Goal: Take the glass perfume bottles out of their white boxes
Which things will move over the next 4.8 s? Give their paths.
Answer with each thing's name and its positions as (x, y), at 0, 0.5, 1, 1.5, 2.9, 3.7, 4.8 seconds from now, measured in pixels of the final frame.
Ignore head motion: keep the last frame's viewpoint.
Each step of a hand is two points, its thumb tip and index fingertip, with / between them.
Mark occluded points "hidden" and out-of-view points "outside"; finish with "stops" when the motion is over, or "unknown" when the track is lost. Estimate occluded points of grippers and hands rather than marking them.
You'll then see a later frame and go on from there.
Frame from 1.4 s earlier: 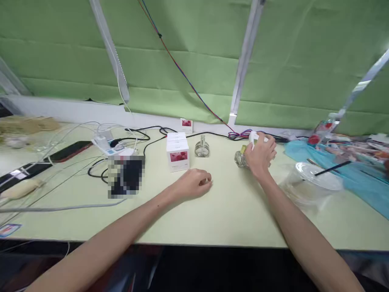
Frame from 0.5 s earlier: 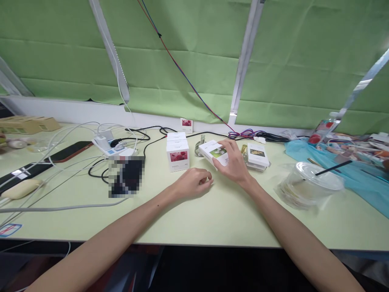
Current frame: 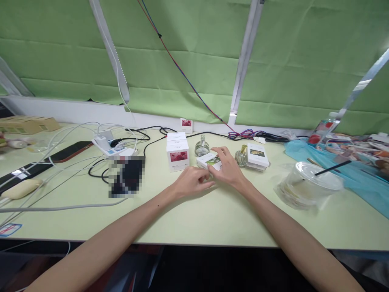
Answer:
white perfume box with green picture: (210, 161) (208, 163) (206, 167) (208, 170) (208, 170) (208, 169) (211, 171)
left hand: (214, 182)/(204, 184) (210, 179)/(203, 177) (207, 181)/(203, 174) (208, 183)/(206, 176) (209, 183)/(210, 179) (216, 191)/(221, 183) (214, 181)/(215, 174)
right hand: (211, 165)/(210, 150) (208, 164)/(208, 153) (209, 160)/(208, 155) (218, 151)/(214, 156) (214, 157)/(214, 159) (216, 156)/(217, 161) (217, 163)/(215, 161)

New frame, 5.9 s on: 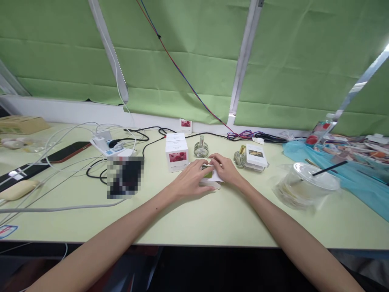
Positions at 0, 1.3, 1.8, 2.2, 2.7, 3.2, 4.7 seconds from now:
white perfume box with green picture: (208, 173) (206, 179) stops
round glass perfume bottle with green label: (201, 149) (201, 149) (199, 150) (200, 151) (206, 155) (211, 156) (219, 156)
right hand: (213, 160)/(208, 159) (210, 151)/(204, 140) (205, 149)/(198, 139) (203, 147)/(198, 141) (206, 151)/(203, 145) (214, 153)/(210, 147) (214, 163)/(216, 145)

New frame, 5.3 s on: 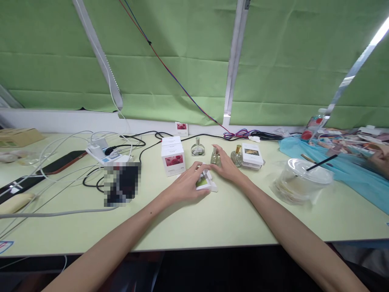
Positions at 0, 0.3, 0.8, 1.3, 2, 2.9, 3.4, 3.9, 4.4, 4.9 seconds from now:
white perfume box with green picture: (202, 180) (203, 178) (201, 171) (199, 167) (200, 168) (200, 167) (202, 169) (202, 172) (200, 179) (200, 177)
round glass perfume bottle with green label: (215, 157) (216, 157) (217, 157) (217, 156) (219, 155) (218, 155) (221, 152) (223, 145) (214, 152) (211, 154)
left hand: (208, 190)/(211, 172) (211, 187)/(210, 169) (209, 179)/(202, 162) (207, 172)/(193, 161) (207, 172)/(198, 159) (207, 174)/(198, 157) (207, 175)/(202, 156) (207, 177)/(203, 159) (211, 183)/(206, 168) (209, 179)/(204, 162)
right hand: (211, 165)/(212, 146) (213, 165)/(212, 145) (217, 164)/(214, 146) (217, 161)/(216, 144) (216, 161)/(216, 145) (218, 160)/(218, 145) (220, 157)/(221, 141) (222, 148)/(237, 132) (214, 152)/(224, 137) (211, 155)/(219, 141)

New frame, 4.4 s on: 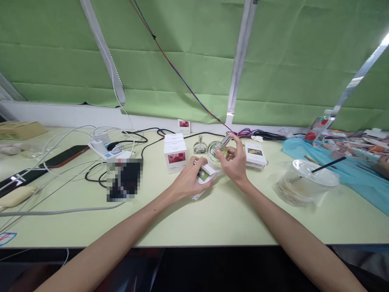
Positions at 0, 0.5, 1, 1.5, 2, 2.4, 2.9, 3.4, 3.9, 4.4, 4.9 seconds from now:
round glass perfume bottle with green label: (218, 150) (214, 152) (212, 154) (211, 155) (210, 155) (211, 155) (212, 160) stops
right hand: (218, 150)/(228, 135) (215, 154)/(222, 140) (213, 156)/(219, 141) (210, 157)/(218, 144) (209, 158)/(217, 146) (209, 158)/(217, 147) (214, 150)/(216, 153) (212, 152)/(215, 154) (213, 153)/(212, 155) stops

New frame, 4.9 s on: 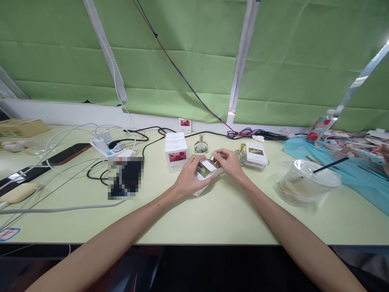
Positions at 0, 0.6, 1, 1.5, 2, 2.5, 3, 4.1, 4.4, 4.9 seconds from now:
right hand: (212, 153)/(213, 156) (212, 154)/(212, 157) (211, 155)/(211, 158) (210, 157)/(210, 160) (209, 158)/(209, 161) (208, 160)/(208, 162) (207, 161)/(208, 163) (207, 162)/(207, 163) stops

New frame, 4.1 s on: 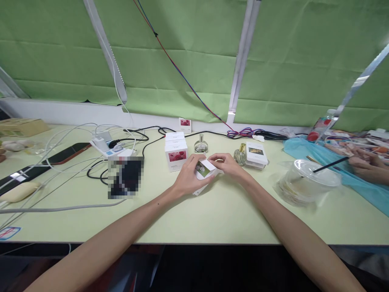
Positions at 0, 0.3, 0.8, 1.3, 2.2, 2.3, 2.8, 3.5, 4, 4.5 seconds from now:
left hand: (214, 175)/(208, 161) (214, 175)/(208, 160) (214, 175)/(208, 161) (214, 175)/(208, 161) (214, 174)/(207, 159) (213, 173)/(206, 158) (211, 173)/(204, 155) (215, 178)/(204, 153) (210, 169)/(200, 152) (208, 167)/(199, 151)
right hand: (207, 162)/(207, 163) (207, 163)/(207, 163) (207, 164)/(205, 165) (208, 165)/(205, 165) (208, 161)/(206, 161) (210, 156)/(208, 159) (212, 151)/(211, 151) (214, 154)/(213, 145) (213, 153)/(209, 148) (214, 151)/(208, 146)

